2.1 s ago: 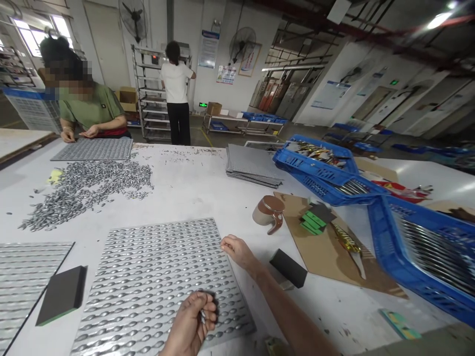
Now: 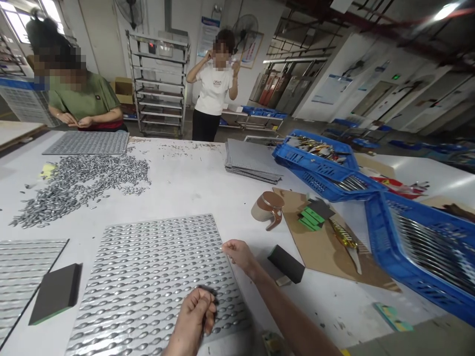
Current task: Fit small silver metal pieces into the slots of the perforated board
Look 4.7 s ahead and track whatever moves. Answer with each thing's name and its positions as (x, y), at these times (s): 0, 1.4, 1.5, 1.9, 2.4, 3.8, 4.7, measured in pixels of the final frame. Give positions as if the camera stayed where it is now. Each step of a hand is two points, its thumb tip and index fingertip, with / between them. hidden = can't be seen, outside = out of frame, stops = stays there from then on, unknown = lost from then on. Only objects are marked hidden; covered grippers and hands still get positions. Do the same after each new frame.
handful of small silver metal pieces: (205, 313) (202, 309) (199, 308) (205, 319) (201, 318) (203, 322) (203, 324)
left hand: (209, 289)/(212, 301) (197, 281)/(205, 282) (195, 279)/(204, 279) (212, 291)/(214, 293) (211, 294)/(211, 299) (211, 295)/(215, 304) (212, 297)/(214, 307)
right hand: (224, 247)/(222, 251) (210, 280)/(210, 287) (206, 311)/(200, 316) (229, 256)/(228, 261) (228, 247)/(232, 257) (217, 251)/(218, 256) (225, 251)/(224, 254)

